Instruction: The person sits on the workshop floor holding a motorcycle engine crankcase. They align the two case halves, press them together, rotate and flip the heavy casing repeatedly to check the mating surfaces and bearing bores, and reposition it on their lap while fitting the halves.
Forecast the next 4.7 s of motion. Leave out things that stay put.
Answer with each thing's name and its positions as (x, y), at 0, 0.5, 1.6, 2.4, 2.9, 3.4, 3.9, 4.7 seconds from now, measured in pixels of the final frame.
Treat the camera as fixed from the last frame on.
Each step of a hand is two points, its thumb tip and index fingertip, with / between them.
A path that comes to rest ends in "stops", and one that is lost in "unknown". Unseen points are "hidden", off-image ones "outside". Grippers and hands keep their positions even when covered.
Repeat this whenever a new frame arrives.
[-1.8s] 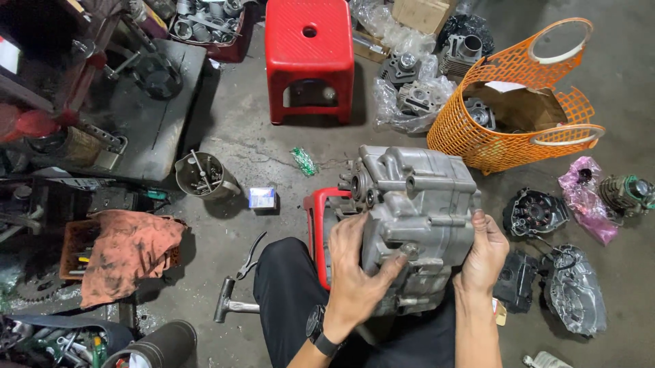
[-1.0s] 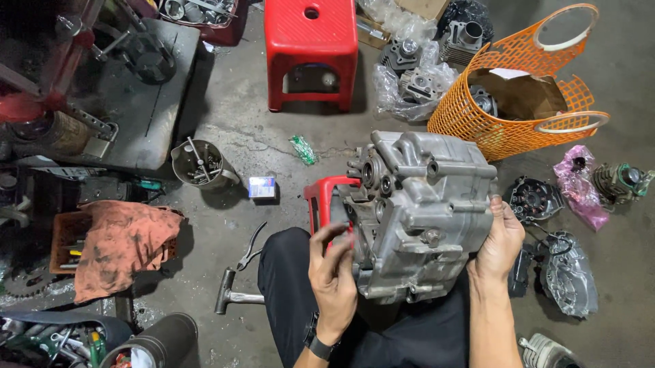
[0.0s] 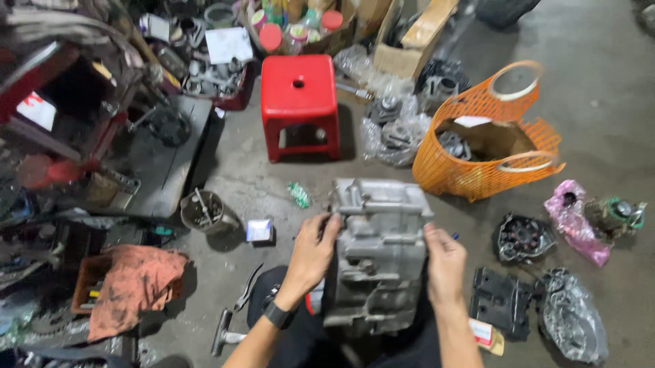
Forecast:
silver engine crankcase: (377, 254) (378, 240) (372, 226) (349, 302) (366, 295) (384, 304) (375, 304) (375, 307)
left hand: (336, 221)/(332, 217) (341, 217)/(337, 210) (318, 283)/(315, 243) unknown
right hand: (432, 229)/(424, 233) (423, 217)/(417, 238) (425, 260)/(429, 252) (427, 359)/(420, 348) (410, 307)/(411, 286) (448, 324)/(443, 317) (429, 304)/(424, 308) (425, 332)/(419, 297)

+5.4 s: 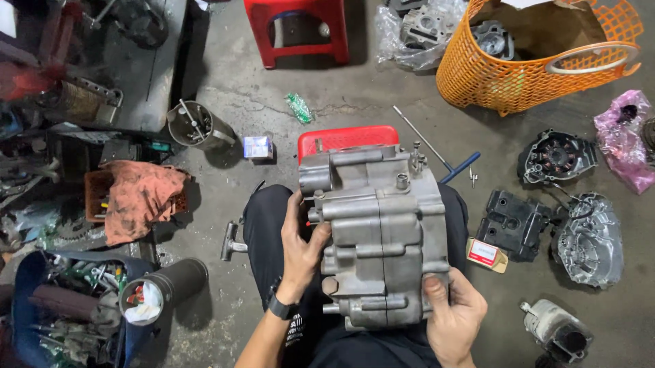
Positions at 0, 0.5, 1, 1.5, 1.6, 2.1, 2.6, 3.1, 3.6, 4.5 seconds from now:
silver engine crankcase: (377, 235) (372, 232) (371, 231) (386, 227) (386, 227) (379, 225) (379, 225) (368, 233) (357, 137) (357, 168)
left hand: (331, 223)/(310, 188) (329, 237)/(306, 200) (330, 238)/(309, 200) (325, 217)/(319, 206) (324, 214)/(323, 219) (317, 217)/(318, 223) (319, 212)/(323, 215) (317, 222)/(321, 211) (294, 143)/(294, 137) (298, 169)/(301, 162)
right hand: (429, 280)/(428, 280) (436, 274)/(437, 261) (438, 269)/(439, 261) (455, 250)/(450, 263) (457, 250)/(451, 261) (450, 253)/(445, 262) (449, 254)/(442, 266) (430, 272)/(431, 271) (420, 195)/(418, 199) (415, 161)/(408, 140)

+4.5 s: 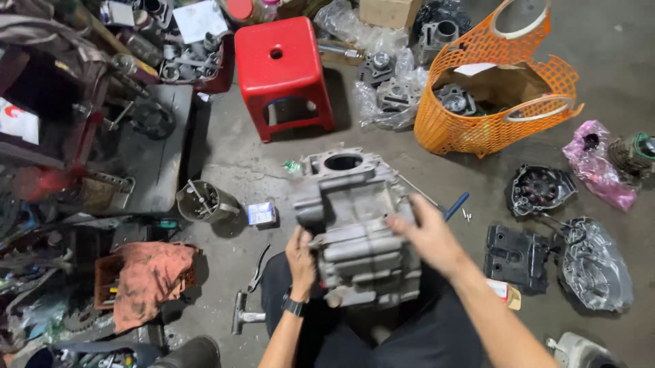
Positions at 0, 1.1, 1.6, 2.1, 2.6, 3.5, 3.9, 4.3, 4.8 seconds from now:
silver engine crankcase: (358, 227) (354, 215) (353, 212) (353, 216) (354, 214) (358, 217) (360, 219) (363, 220) (362, 224)
left hand: (307, 235)/(308, 228) (331, 210)/(312, 199) (326, 208)/(319, 206) (325, 209)/(317, 205) (326, 211)/(319, 206) (329, 210)/(321, 206) (330, 211)/(323, 208) (333, 211)/(326, 206) (329, 217)/(318, 207)
right hand: (404, 215)/(395, 197) (409, 258)/(406, 225) (400, 231)/(394, 227) (397, 231)/(392, 229) (403, 226)/(395, 222) (400, 223)/(392, 217) (402, 224)/(394, 216) (408, 227)/(398, 219) (406, 229)/(394, 229)

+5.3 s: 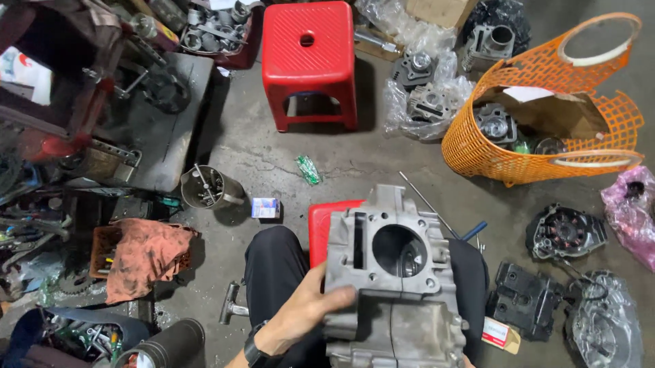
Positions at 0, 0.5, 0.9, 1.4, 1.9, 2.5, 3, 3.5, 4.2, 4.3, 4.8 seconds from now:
left hand: (352, 293)/(359, 264) (355, 308)/(354, 273) (357, 315)/(359, 278) (363, 305)/(370, 277) (352, 301)/(362, 281) (356, 298)/(365, 289) (357, 288)/(368, 276) (359, 283)/(366, 274) (354, 278)/(362, 268) (352, 279)/(360, 273) (351, 279)/(356, 275)
right hand: (442, 308)/(431, 299) (443, 305)/(439, 272) (439, 281)/(429, 257) (418, 262)/(417, 245) (423, 263)/(419, 252) (425, 261)/(420, 256) outside/(468, 310) (426, 345)/(440, 301) (434, 340)/(444, 299) stops

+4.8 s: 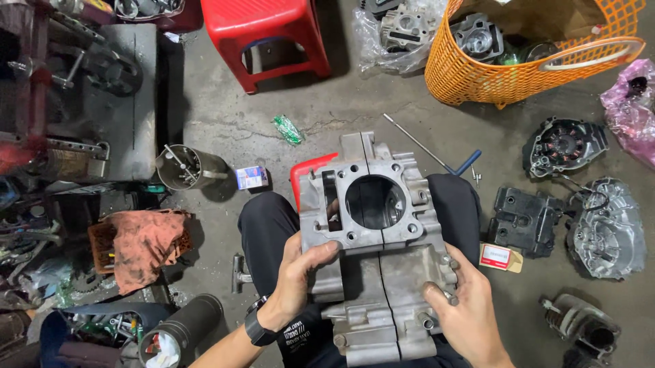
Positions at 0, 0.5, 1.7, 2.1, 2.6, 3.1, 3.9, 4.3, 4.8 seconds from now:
silver engine crankcase: (377, 248) (376, 248) (373, 235) (357, 232) (359, 225) (361, 222) (367, 269) (378, 276) (377, 215)
left hand: (329, 244)/(336, 238) (328, 243)/(331, 246) (316, 198)/(328, 201) (289, 182)/(306, 186) (336, 326)/(289, 248) (366, 331)/(314, 266) (351, 353)/(314, 279) (305, 306)/(315, 256) (345, 264)/(315, 198)
right hand: (426, 286)/(437, 246) (426, 286)/(435, 244) (429, 294)/(434, 264) (424, 293)/(421, 274) (419, 295)/(418, 274) (416, 301)/(411, 289) (431, 293)/(427, 279) (432, 251)/(417, 236) (422, 146)/(410, 148)

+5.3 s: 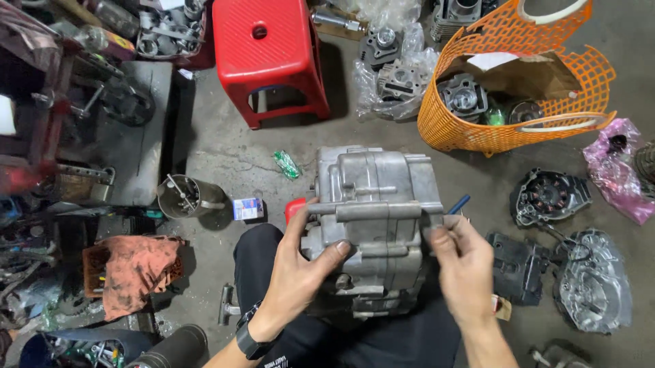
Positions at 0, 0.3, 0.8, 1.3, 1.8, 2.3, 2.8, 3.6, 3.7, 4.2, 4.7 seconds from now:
silver engine crankcase: (372, 230) (377, 237) (368, 238) (370, 253) (376, 259) (356, 270) (344, 262) (329, 254) stops
left hand: (346, 248)/(324, 203) (355, 265)/(327, 209) (329, 268)/(305, 217) (323, 286)/(304, 242) (332, 293)/(319, 258) (327, 299)/(305, 249) (334, 317)/(294, 252) (318, 312)/(293, 262) stops
right hand: (433, 230)/(428, 226) (432, 223)/(423, 225) (428, 221)/(432, 253) (433, 242)/(432, 271) (444, 247)/(439, 277) (416, 230)/(409, 253) (399, 225)/(390, 241) (372, 271)/(373, 255) (374, 273)/(374, 268) (375, 271)/(382, 277) (378, 271)/(384, 280)

